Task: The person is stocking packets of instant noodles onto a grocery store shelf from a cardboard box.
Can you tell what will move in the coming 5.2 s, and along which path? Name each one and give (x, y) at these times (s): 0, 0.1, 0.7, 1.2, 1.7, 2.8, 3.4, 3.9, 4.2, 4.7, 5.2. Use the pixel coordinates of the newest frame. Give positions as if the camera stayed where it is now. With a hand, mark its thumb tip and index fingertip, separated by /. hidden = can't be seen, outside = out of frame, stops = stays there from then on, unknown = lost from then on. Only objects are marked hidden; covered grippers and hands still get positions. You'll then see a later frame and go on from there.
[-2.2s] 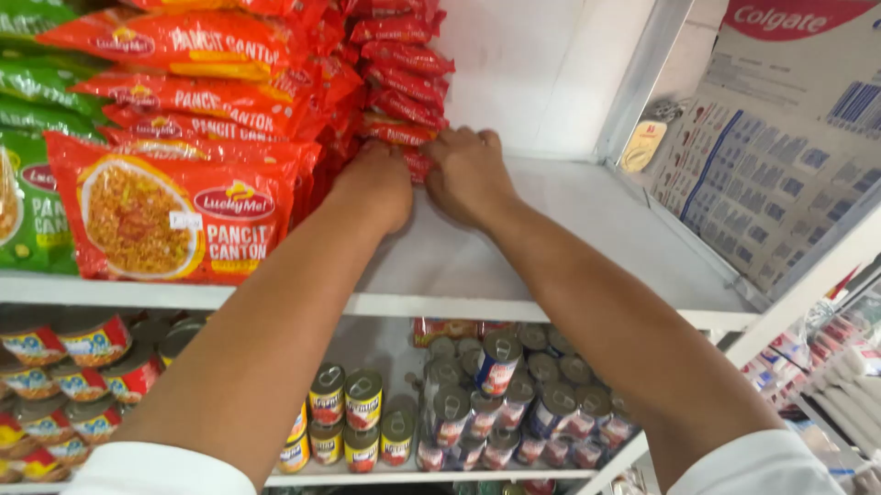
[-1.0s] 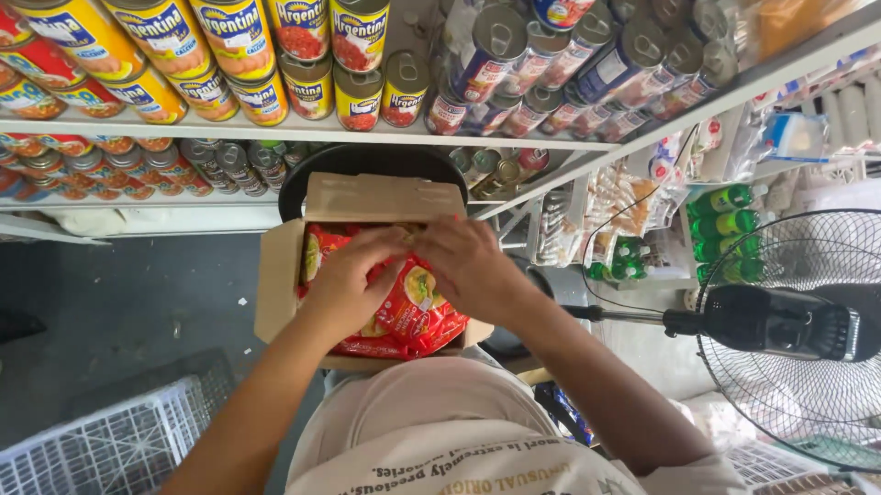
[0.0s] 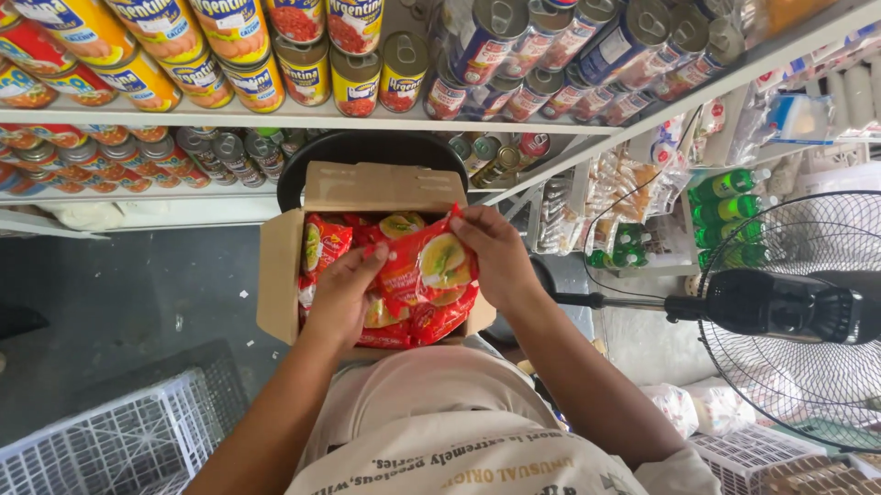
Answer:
red chicken noodle packet: (424, 265) (424, 255) (421, 258) (439, 252) (429, 260) (422, 232) (422, 293) (485, 230) hidden hidden hidden
left hand: (380, 256)/(386, 255) (378, 248)/(385, 252) (360, 227)/(377, 229) (391, 242)/(401, 236) (363, 239)/(385, 239) (396, 260)/(402, 240) (395, 251)/(409, 231) (449, 285)/(448, 195) (436, 232)/(487, 106) unknown
right hand: (459, 222)/(456, 218) (469, 212)/(466, 210) (445, 284)/(442, 233) (487, 235)/(467, 251) (485, 219)/(469, 254) (451, 262)/(438, 239) (471, 277)/(439, 250) (496, 237)/(486, 183) (586, 195)/(564, 105) unknown

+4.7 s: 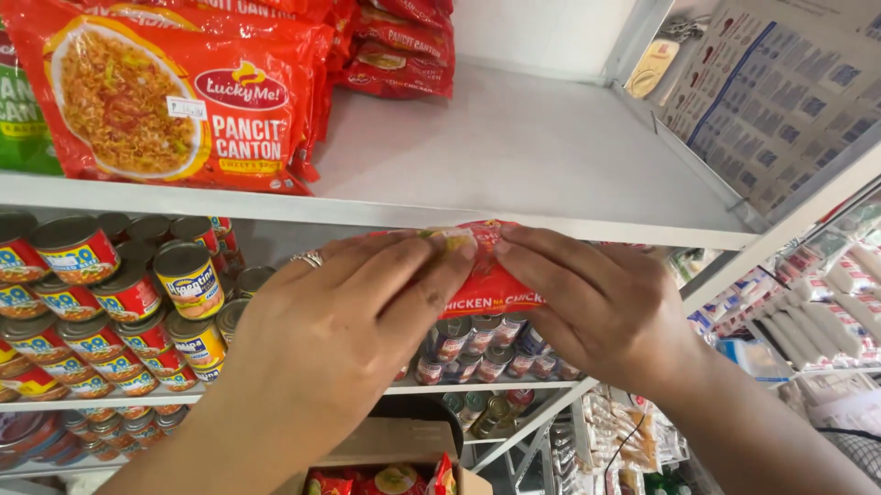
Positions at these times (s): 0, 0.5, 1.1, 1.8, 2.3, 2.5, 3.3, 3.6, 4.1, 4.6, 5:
red chicken noodle packet: (479, 269) (475, 174) (474, 82) outside (429, 9) (427, 20) (410, 20) (413, 9) (386, 11) hidden hidden
left hand: (418, 314)/(452, 249) (430, 214)/(449, 159) (416, 114)/(438, 79) outside outside (393, 12)/(389, 10) (391, 56)/(388, 38) (393, 56)/(402, 30) (393, 168)/(400, 101) (397, 321)/(407, 263) (382, 450)/(389, 395)
right hand: (536, 304)/(511, 250) (510, 222)/(503, 160) (504, 129)/(501, 80) (461, 15)/outside (433, 23)/(436, 1) (419, 43)/(423, 22) (414, 76)/(421, 5) (428, 74)/outside (426, 189)/(407, 81) (431, 335)/(416, 247) (399, 449)/(389, 379)

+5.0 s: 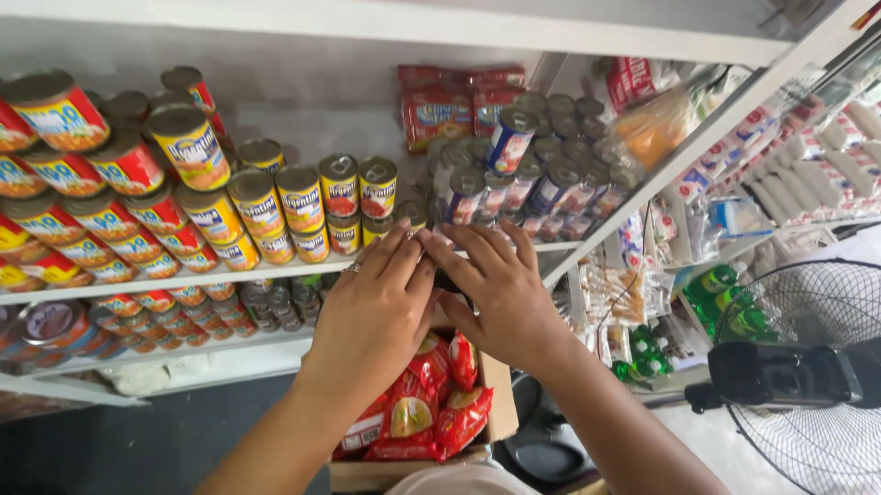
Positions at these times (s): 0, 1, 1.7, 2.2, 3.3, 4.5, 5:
red chicken noodle packet: (429, 360) (405, 358) (409, 354) (420, 349) (416, 329) (463, 170) outside
left hand: (425, 299)/(427, 249) (375, 402)/(362, 357) (391, 358)/(380, 344) (370, 324)/(379, 329) (365, 297)/(380, 290) (420, 209)/(436, 132) outside
right hand: (440, 299)/(427, 233) (422, 402)/(409, 363) (430, 336)/(422, 335) (470, 306)/(456, 330) (442, 340)/(435, 291) (557, 227)/outside outside

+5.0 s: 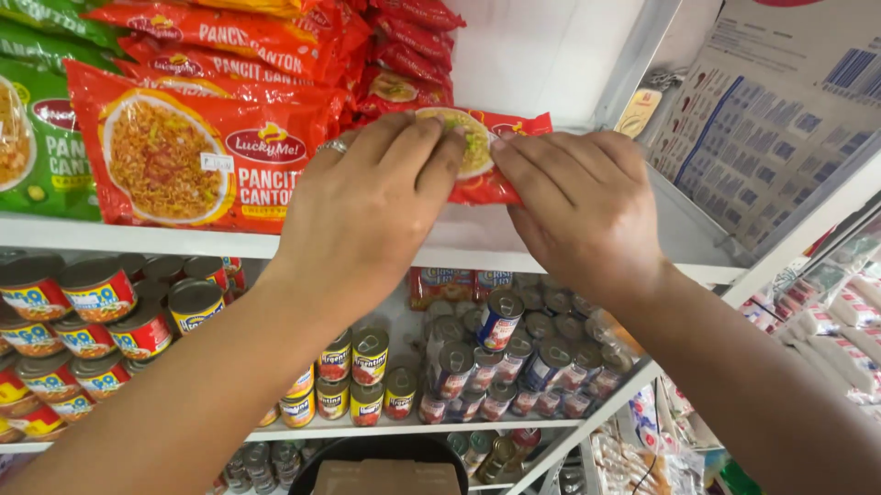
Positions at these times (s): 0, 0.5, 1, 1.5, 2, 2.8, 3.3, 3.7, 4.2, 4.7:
red chicken noodle packet: (475, 154) (465, 54) (450, 44) (437, 50) (438, 53) (390, 89) stops
left hand: (430, 188)/(448, 139) (434, 69)/(436, 63) (418, 60)/(418, 64) (406, 69)/(398, 59) (411, 66)/(397, 39) (414, 201)/(415, 155) (406, 381)/(404, 338) outside/(388, 473) outside outside
right hand: (521, 192)/(500, 149) (474, 79)/(467, 55) (456, 70)/(457, 53) (459, 84)/(432, 50) (448, 95)/(432, 45) (463, 221)/(439, 162) (445, 393)/(422, 350) outside/(400, 475) outside outside

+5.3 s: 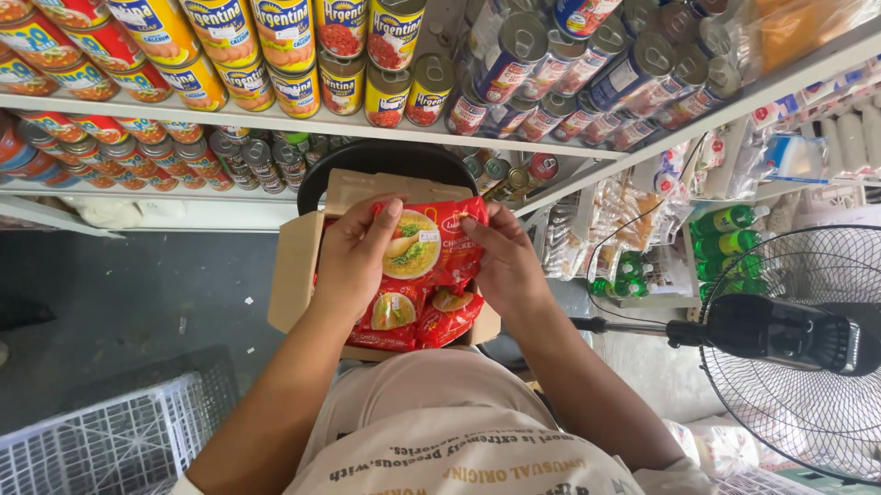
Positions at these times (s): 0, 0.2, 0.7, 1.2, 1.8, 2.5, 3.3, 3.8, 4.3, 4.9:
red chicken noodle packet: (428, 243) (434, 239) (441, 252) (500, 161) (634, 260) hidden hidden hidden hidden hidden
left hand: (393, 209)/(405, 204) (377, 196)/(392, 199) (387, 183)/(400, 168) (430, 156)/(439, 117) (427, 127)/(443, 50) unknown
right hand: (469, 224)/(477, 218) (485, 217)/(497, 216) (462, 256)/(460, 209) (568, 143)/(544, 170) (588, 197)/(605, 126) outside unknown

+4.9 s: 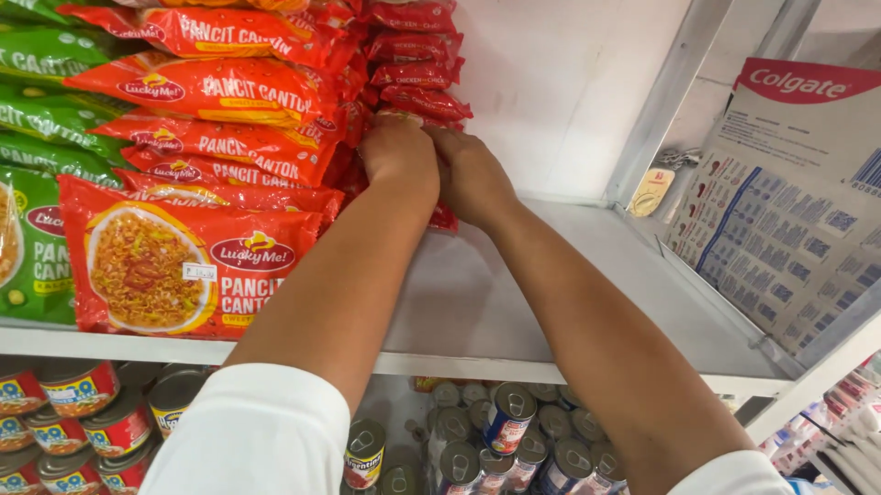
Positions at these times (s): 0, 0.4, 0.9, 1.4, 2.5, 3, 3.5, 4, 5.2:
red chicken noodle packet: (420, 127) (408, 126) (400, 158) hidden hidden hidden hidden hidden hidden
left hand: (409, 148)/(394, 126) (416, 159)/(399, 119) (405, 240)/(407, 184) outside/(382, 466) outside outside outside outside outside
right hand: (425, 157)/(420, 131) (414, 196)/(428, 117) (441, 239)/(429, 175) outside/(394, 443) outside outside outside outside outside

